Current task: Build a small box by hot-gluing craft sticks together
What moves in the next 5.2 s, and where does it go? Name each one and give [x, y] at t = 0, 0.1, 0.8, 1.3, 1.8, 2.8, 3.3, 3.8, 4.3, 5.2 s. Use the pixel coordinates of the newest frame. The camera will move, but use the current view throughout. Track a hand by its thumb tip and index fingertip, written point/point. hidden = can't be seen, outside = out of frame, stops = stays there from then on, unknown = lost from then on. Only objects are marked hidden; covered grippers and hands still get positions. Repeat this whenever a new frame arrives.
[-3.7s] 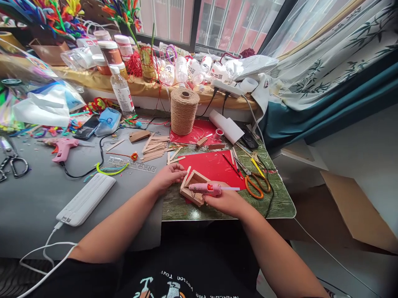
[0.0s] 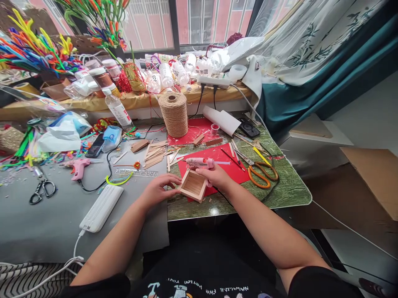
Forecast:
pink hot glue gun: [205, 164] [204, 164] [205, 163] [210, 162] [224, 163] [225, 164] [232, 164] [240, 165] [239, 166] [234, 176]
wooden craft stick: hidden hidden hidden hidden hidden [176, 155] [176, 155] [176, 155] [169, 160] [205, 180]
left hand: [179, 192]/[182, 184] [179, 192]/[182, 184] [179, 192]/[182, 186] [179, 193]/[183, 183] [186, 195]/[195, 173] [184, 195]/[191, 169] [184, 195]/[191, 166] [185, 194]/[190, 166] [172, 169]/[167, 169] [201, 189]/[200, 190]
right hand: [196, 170]/[193, 165] [196, 170]/[191, 167] [196, 170]/[191, 168] [203, 167]/[199, 163] [220, 164]/[217, 165] [220, 164]/[218, 166] [225, 167]/[223, 166] [233, 167]/[228, 162] [233, 169]/[228, 163] [227, 182]/[224, 183]

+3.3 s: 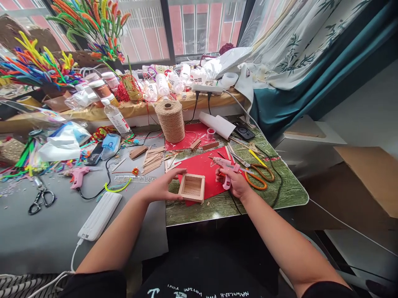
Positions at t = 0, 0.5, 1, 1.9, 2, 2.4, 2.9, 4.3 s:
pink hot glue gun: [228, 167] [235, 168] [234, 169] [229, 179] [230, 179] [230, 179] [228, 180] hidden
wooden craft stick: [172, 161] [172, 161] [166, 165] [201, 184] stops
left hand: [182, 200]/[187, 171] [182, 198]/[186, 170] [170, 174]/[165, 175] [197, 193]/[197, 194] [199, 194]/[197, 195] [195, 191]/[193, 193] [201, 195]/[201, 181] [204, 202]/[205, 176]
right hand: [221, 170]/[219, 170] [228, 170]/[224, 166] [228, 172]/[224, 167] [223, 185]/[221, 187] [224, 185]/[219, 184] [224, 186]/[219, 184] [222, 188]/[215, 181] unknown

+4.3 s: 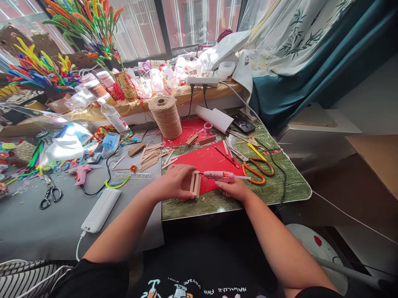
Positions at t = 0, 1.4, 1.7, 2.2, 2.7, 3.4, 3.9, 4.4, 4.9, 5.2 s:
pink hot glue gun: hidden [219, 185] [219, 186] [219, 186] [219, 185] [224, 178] [228, 173] [229, 172] stops

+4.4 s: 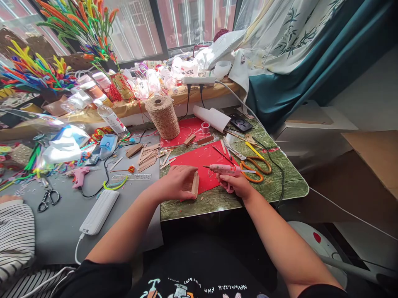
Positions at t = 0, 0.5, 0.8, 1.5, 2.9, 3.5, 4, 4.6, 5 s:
small craft-stick box: [190, 184] [191, 184] [191, 184] [191, 184] [192, 184] [192, 182] [178, 170] [163, 159] [165, 163]
left hand: [196, 198]/[199, 171] [194, 197]/[199, 170] [194, 196]/[199, 171] [196, 197]/[201, 170] [196, 196]/[201, 171] [191, 196]/[196, 167] [179, 186]/[163, 156] [167, 168]/[151, 150] [174, 176]/[152, 154]
right hand: [219, 176]/[213, 167] [219, 174]/[215, 170] [220, 174]/[216, 171] [219, 171]/[218, 172] [220, 171]/[217, 168] [221, 171]/[219, 170] [215, 177]/[210, 170] [214, 171]/[216, 168] [197, 199]/[198, 185]

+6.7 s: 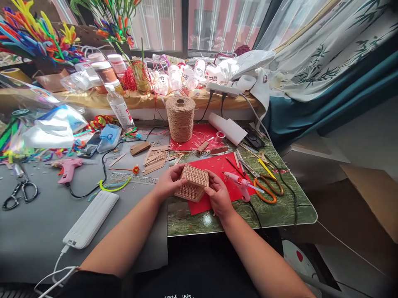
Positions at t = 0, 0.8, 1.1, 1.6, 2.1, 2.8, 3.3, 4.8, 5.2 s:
small craft-stick box: [192, 183] [194, 183] [198, 186] [197, 187] [196, 185] [198, 190] stops
pink hot glue gun: [239, 182] [239, 182] [239, 182] [239, 182] [239, 182] [239, 182] [239, 182] [228, 178] [215, 178]
wooden craft stick: hidden [182, 161] [182, 161] [182, 161] [184, 161] [183, 172] [184, 173] [192, 181] [188, 180]
left hand: [187, 181]/[190, 165] [187, 183]/[191, 166] [190, 192]/[197, 169] [192, 182]/[196, 170] [179, 163]/[185, 162] [181, 170]/[181, 168] [181, 172]/[182, 172] [194, 178]/[194, 175] [192, 177]/[192, 174]
right hand: [204, 187]/[206, 171] [205, 189]/[207, 170] [210, 191]/[209, 172] [211, 183]/[206, 173] [212, 179]/[207, 174] [212, 190]/[209, 178] [208, 178]/[204, 180] [223, 187]/[220, 181] [207, 183]/[202, 173]

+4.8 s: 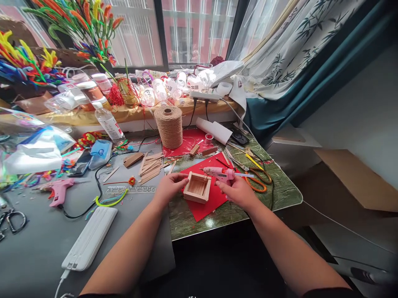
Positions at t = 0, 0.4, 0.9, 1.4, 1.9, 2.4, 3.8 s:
pink hot glue gun: [221, 174] [208, 176] [207, 176] [207, 176] [207, 176] [211, 182] [203, 184]
wooden craft stick: [188, 181] [185, 181] [183, 181] [183, 181] [182, 181] [177, 177] [178, 179]
left hand: [190, 179]/[189, 177] [188, 178]/[187, 177] [187, 178]/[186, 179] [186, 179]/[185, 183] [185, 178]/[184, 182] [181, 173]/[181, 177] [183, 175]/[182, 179]
right hand: [217, 182]/[214, 178] [203, 181]/[197, 173] [200, 181]/[195, 174] [201, 181]/[195, 173] [201, 181]/[195, 173] [204, 189]/[197, 181] [200, 192]/[196, 187]

